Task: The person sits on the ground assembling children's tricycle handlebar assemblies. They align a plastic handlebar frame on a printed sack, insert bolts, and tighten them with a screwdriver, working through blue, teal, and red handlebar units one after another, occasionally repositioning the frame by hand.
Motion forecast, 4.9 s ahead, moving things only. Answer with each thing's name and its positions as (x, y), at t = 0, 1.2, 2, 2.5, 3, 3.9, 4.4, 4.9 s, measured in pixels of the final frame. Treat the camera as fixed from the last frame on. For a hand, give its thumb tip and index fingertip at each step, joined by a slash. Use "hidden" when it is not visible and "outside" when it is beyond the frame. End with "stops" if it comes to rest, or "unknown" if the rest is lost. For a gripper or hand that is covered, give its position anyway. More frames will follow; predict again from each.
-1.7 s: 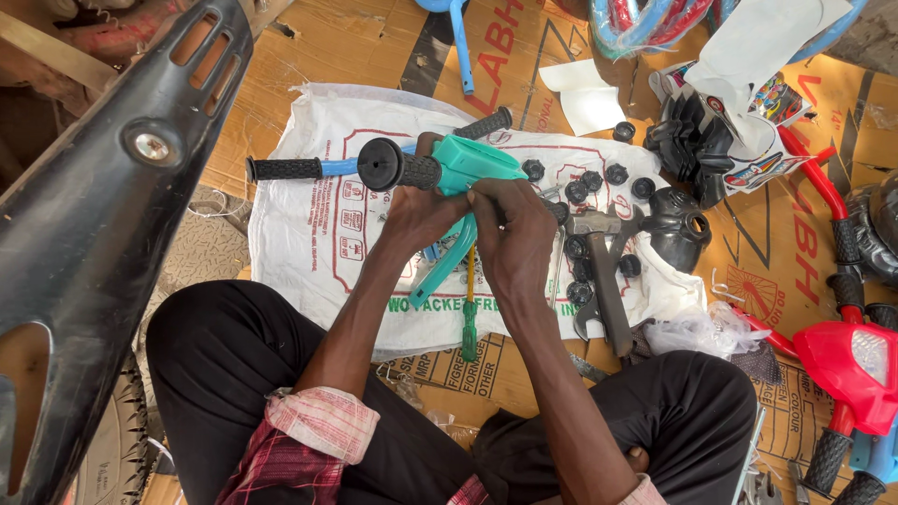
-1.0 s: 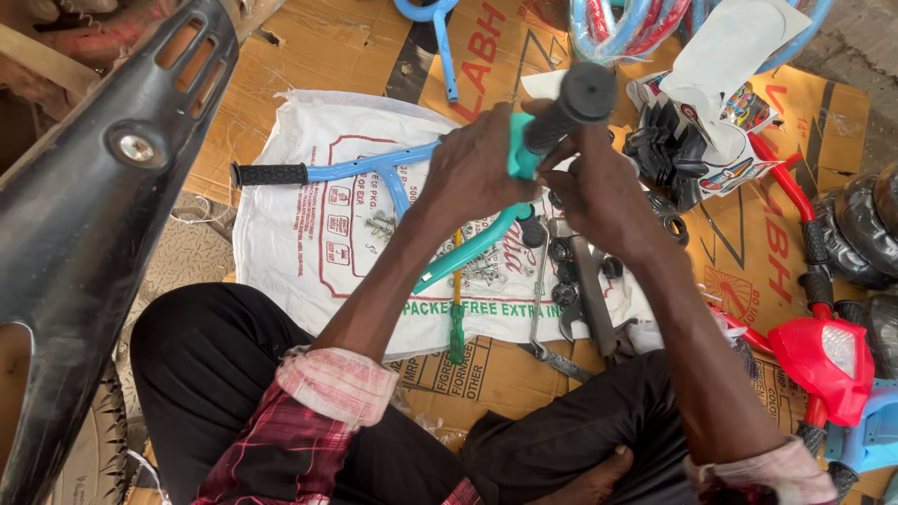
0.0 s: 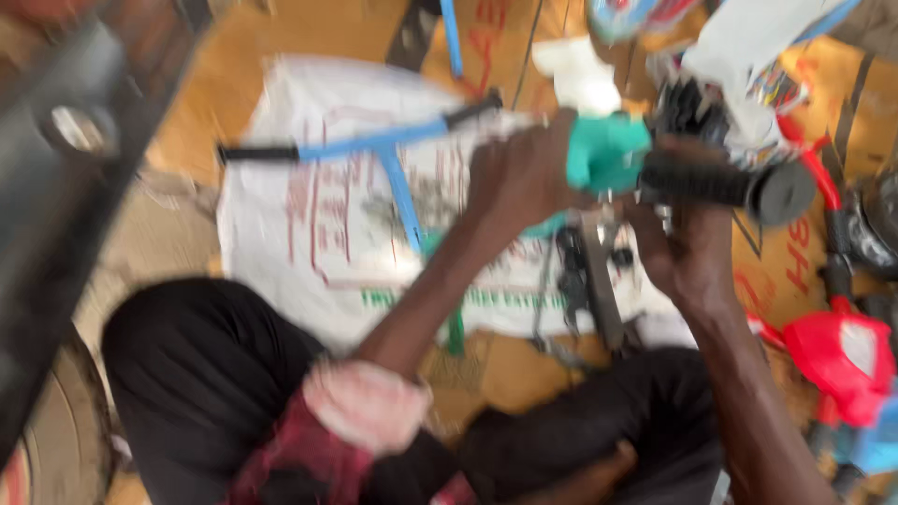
teal handlebar with plastic cover and black grips: (596, 161) (601, 161) (619, 179) (616, 181) (573, 158) (609, 163) (619, 178) (624, 184)
left hand: (592, 210)/(563, 123) (604, 199)/(563, 137) (623, 215)/(581, 155) (617, 215)/(579, 157) (586, 208)/(539, 129) (609, 206)/(585, 129) (606, 222)/(597, 127) (621, 230)/(620, 127)
right hand: (624, 197)/(663, 140) (634, 205)/(638, 198) (649, 222)/(657, 211) (633, 209)/(657, 188) (616, 210)/(627, 181) (622, 208)/(649, 174) (626, 218)/(697, 183) (620, 224)/(670, 170)

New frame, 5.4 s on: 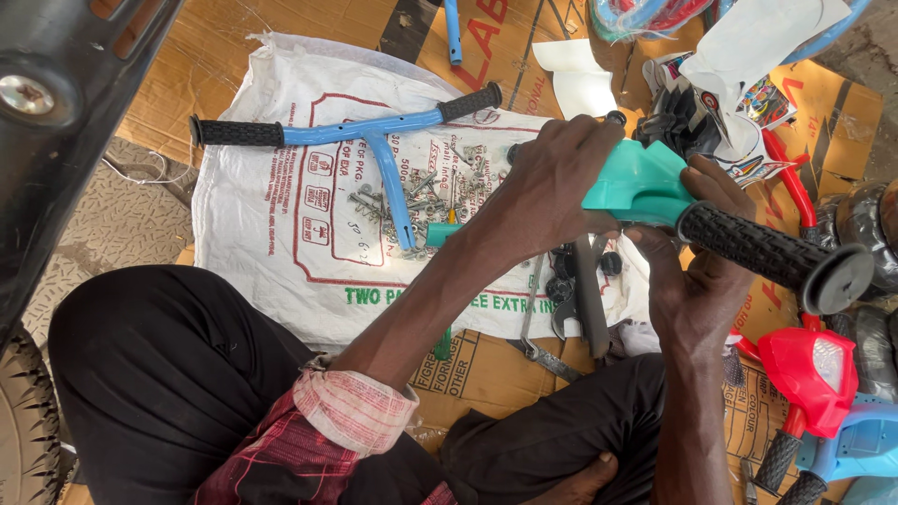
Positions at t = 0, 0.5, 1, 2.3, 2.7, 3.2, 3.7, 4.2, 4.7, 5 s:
teal handlebar with plastic cover and black grips: (624, 192) (617, 196) (626, 197) (571, 153) (483, 130) (480, 134) (482, 135) (487, 134) (506, 139) (506, 138)
screwdriver with yellow shaft and green handle: (443, 341) (443, 341) (443, 341) (443, 341) (443, 341) (495, 307) (534, 294) (530, 285) (561, 300) (545, 305)
small silver screw: hidden hidden hidden hidden hidden hidden (481, 148) (479, 146) (499, 159) (498, 162)
left hand: (614, 236)/(621, 130) (605, 242)/(616, 131) (614, 236)/(622, 140) (578, 193)/(564, 108) (504, 146)/(477, 88) (488, 148)/(474, 103) (495, 151)/(475, 93) (496, 151)/(478, 97) (509, 165)/(490, 117) (513, 165)/(491, 106)
right hand: (620, 233)/(685, 184) (614, 237)/(664, 189) (620, 239)/(672, 185) (572, 194)/(606, 126) (488, 270)/(495, 251) (501, 343)/(497, 320) (527, 349)/(544, 323) (527, 349)/(544, 324) (560, 368)/(580, 334) (559, 364)/(546, 344)

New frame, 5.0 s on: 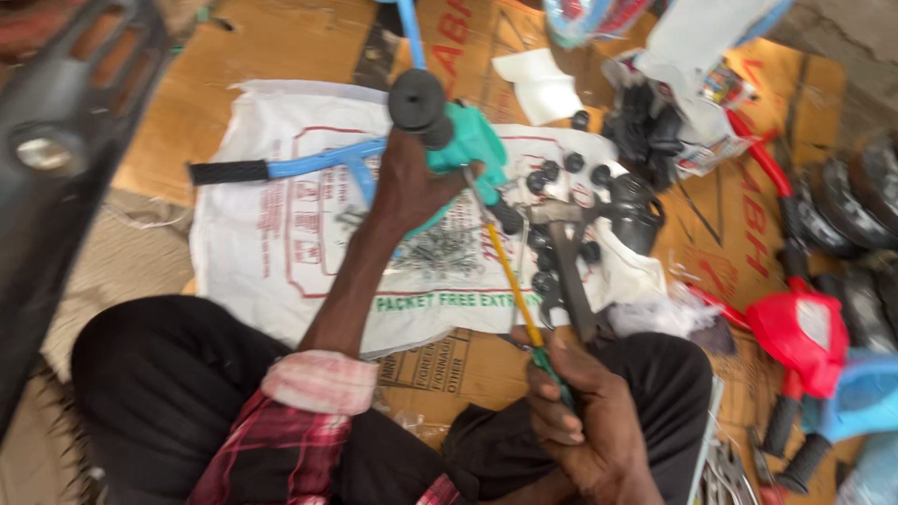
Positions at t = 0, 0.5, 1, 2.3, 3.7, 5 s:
teal handlebar with plastic cover and black grips: (471, 147) (446, 152) (444, 156) (446, 157) (478, 148) (397, 118)
screwdriver with yellow shaft and green handle: (516, 292) (518, 281) (503, 285) (495, 281) (474, 326) (474, 326)
small silver screw: (467, 170) (432, 166) (433, 176) (438, 176) hidden hidden
left hand: (481, 170)/(454, 120) (461, 170)/(433, 110) (455, 174)/(434, 113) (457, 184)/(434, 128) (469, 147)/(446, 101) (411, 134)/(404, 80)
right hand: (546, 350)/(533, 334) (512, 347)/(496, 329) (521, 342)/(504, 336) (512, 345)/(518, 316) (612, 254)/(592, 238) (524, 154)/(517, 156)

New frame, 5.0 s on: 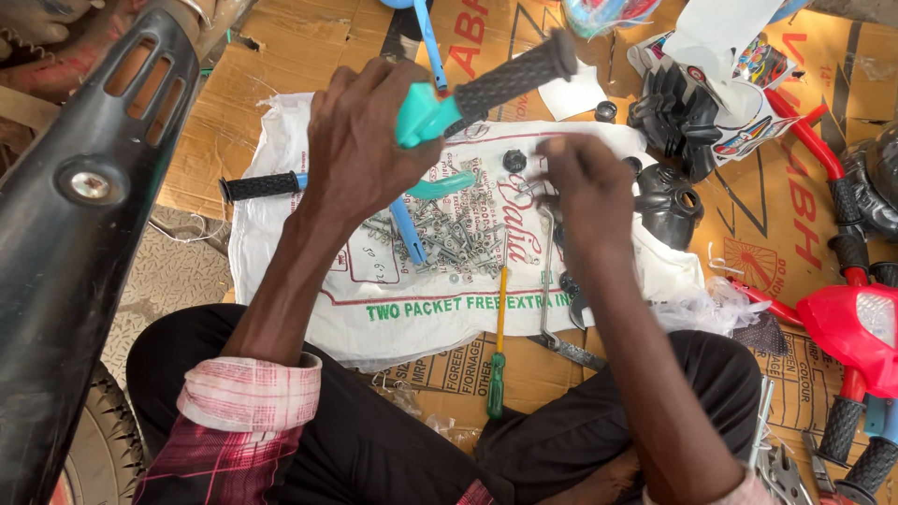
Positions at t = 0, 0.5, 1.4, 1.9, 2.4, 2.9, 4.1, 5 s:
teal handlebar with plastic cover and black grips: (417, 123) (357, 105) (426, 127) (426, 134) (429, 132) (436, 133) (444, 138) (445, 139)
small silver screw: hidden hidden hidden (487, 236) (441, 170) (438, 168) (442, 167) (451, 165)
left hand: (431, 139)/(422, 85) (387, 113)/(352, 51) (449, 152)/(428, 86) (434, 177)/(425, 82) (437, 170)/(426, 86) (446, 177)/(432, 88) (443, 184)/(439, 98) (443, 174)/(442, 99)
right hand: (547, 152)/(540, 154) (461, 255)/(459, 244) (467, 245)/(470, 242) (491, 234)/(491, 231) (444, 179)/(449, 173) (440, 177)/(445, 172) (444, 168)/(448, 171) (446, 167)/(464, 167)

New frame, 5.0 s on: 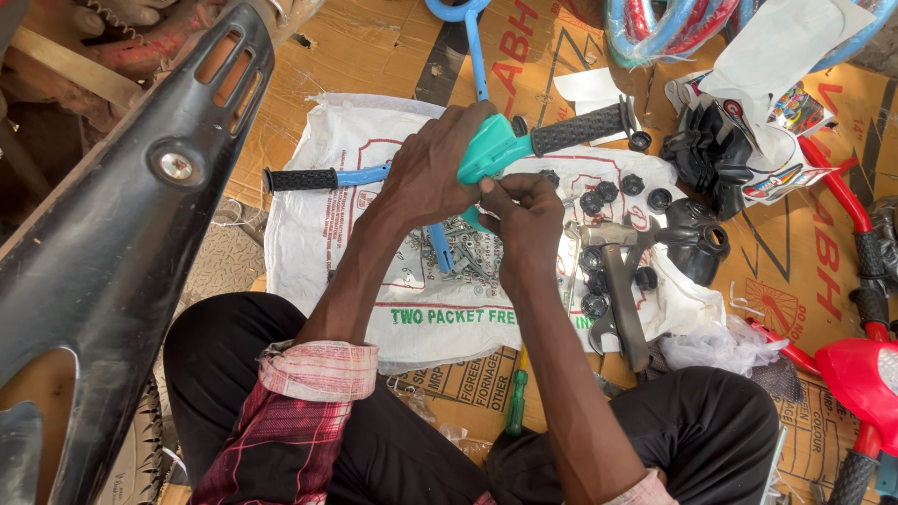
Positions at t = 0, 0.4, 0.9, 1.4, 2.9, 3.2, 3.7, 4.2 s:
screwdriver with yellow shaft and green handle: (522, 361) (522, 361) (568, 342) (539, 322) (538, 321) (524, 316) (525, 330) (530, 322)
right hand: (484, 181)/(501, 182) (511, 264)/(523, 258) (553, 361)/(552, 342) (530, 365)/(543, 338) (560, 351)/(535, 333) (536, 360)/(551, 338) (535, 367)/(533, 341) (568, 346)/(546, 332)

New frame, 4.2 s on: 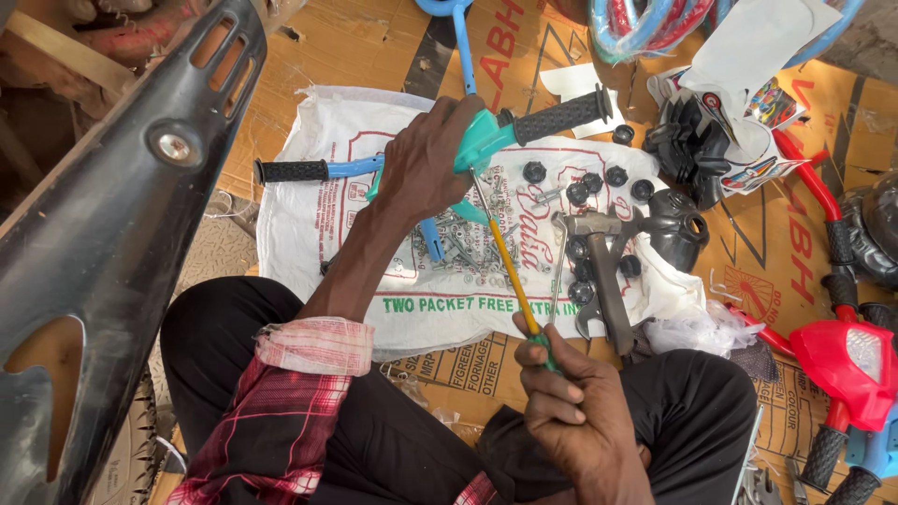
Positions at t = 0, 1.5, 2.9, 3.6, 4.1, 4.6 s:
right hand: (556, 330)/(535, 317) (537, 341)/(539, 322) (538, 336)/(551, 318) (531, 341)/(531, 323) (513, 339)/(521, 320) (511, 346)/(523, 323)

